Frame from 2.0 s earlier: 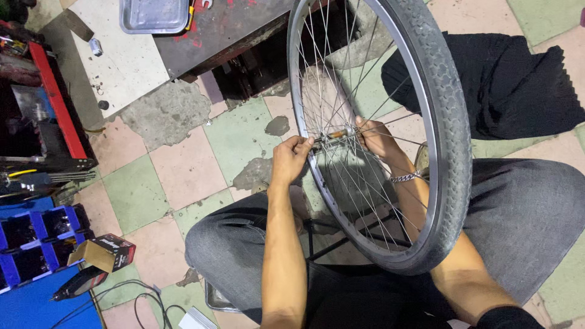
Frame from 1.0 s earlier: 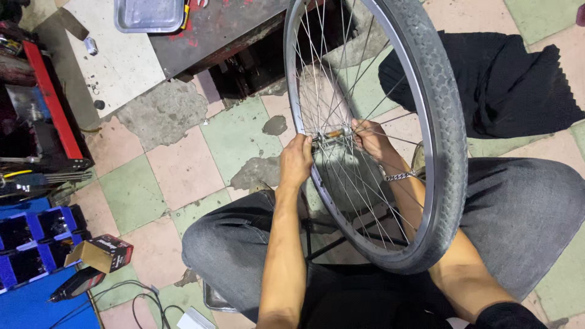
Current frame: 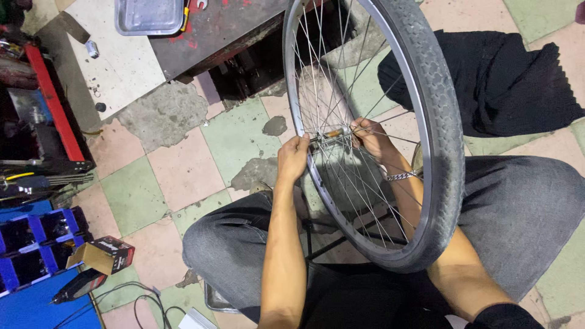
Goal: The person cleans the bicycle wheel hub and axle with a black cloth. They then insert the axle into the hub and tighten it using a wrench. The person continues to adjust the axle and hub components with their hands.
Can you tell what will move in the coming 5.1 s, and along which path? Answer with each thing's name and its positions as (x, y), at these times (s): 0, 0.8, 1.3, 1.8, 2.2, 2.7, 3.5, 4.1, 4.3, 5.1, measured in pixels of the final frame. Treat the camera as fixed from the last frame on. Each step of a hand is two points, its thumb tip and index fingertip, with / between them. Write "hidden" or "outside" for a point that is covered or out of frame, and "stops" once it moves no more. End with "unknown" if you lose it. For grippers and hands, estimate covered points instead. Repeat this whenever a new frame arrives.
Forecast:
left hand: (306, 135)/(304, 149) (291, 131)/(297, 145) (301, 143)/(303, 136) (305, 140)/(305, 134) (303, 132)/(300, 146) (305, 133)/(305, 145) (306, 136)/(304, 145) (305, 141)/(303, 133) (303, 134)/(304, 136) (304, 133)/(307, 146)

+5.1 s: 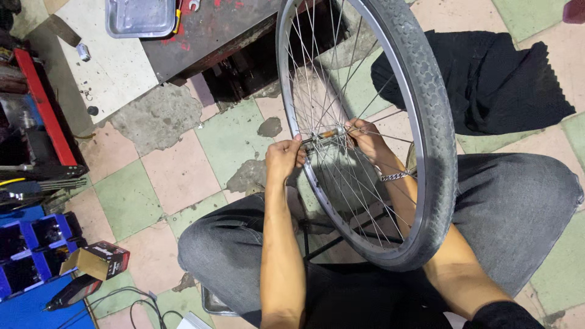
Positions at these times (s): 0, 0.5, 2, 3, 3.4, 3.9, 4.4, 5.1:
left hand: (299, 134)/(303, 147) (304, 141)/(302, 139) (303, 137)/(297, 151) (307, 143)/(298, 157) (305, 136)/(302, 152) (309, 137)/(302, 153) (311, 147)/(301, 144) (304, 137)/(299, 153)
right hand: (346, 126)/(345, 129) (346, 125)/(346, 128) (348, 128)/(349, 134) (349, 122)/(347, 137) (350, 119)/(351, 140) (352, 123)/(344, 132) stops

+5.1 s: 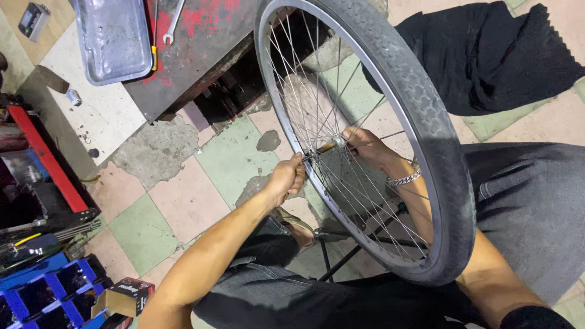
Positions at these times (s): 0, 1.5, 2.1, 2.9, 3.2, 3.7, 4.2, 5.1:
bicycle wheel with grey tire: (362, 140) (357, 135) (362, 132) (372, 127) (378, 123) (378, 120) (373, 123) (371, 127)
left hand: (299, 154)/(297, 172) (295, 148)/(298, 168) (294, 151)/(288, 155) (295, 182)/(291, 163) (305, 206)/(300, 185) (285, 159)/(282, 154) (299, 159)/(299, 151) (297, 151)/(296, 167)
right hand: (344, 133)/(344, 144) (343, 136)/(340, 135) (343, 134)/(340, 135) (349, 132)/(346, 130) (355, 128)/(350, 128) (347, 130)/(346, 131) stops

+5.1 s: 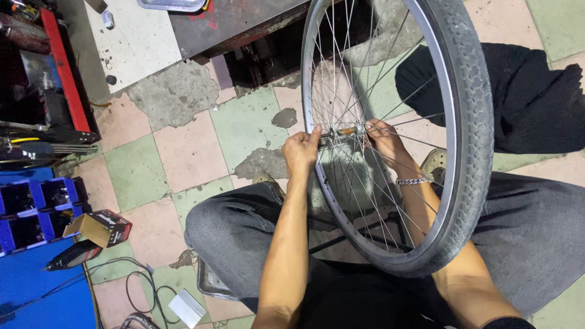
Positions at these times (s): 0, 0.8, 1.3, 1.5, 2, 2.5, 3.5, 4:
left hand: (318, 129)/(312, 144) (318, 132)/(317, 136) (316, 131)/(316, 137) (321, 137)/(319, 132) (315, 132)/(313, 136) (316, 129)/(317, 127) (321, 143)/(321, 139) (320, 128)/(322, 142)
right hand: (371, 127)/(367, 125) (367, 128)/(364, 129) (366, 127)/(363, 129) (366, 125)/(363, 130) (367, 120)/(366, 135) (366, 120)/(365, 136) (365, 122)/(368, 136) (364, 115)/(367, 131)

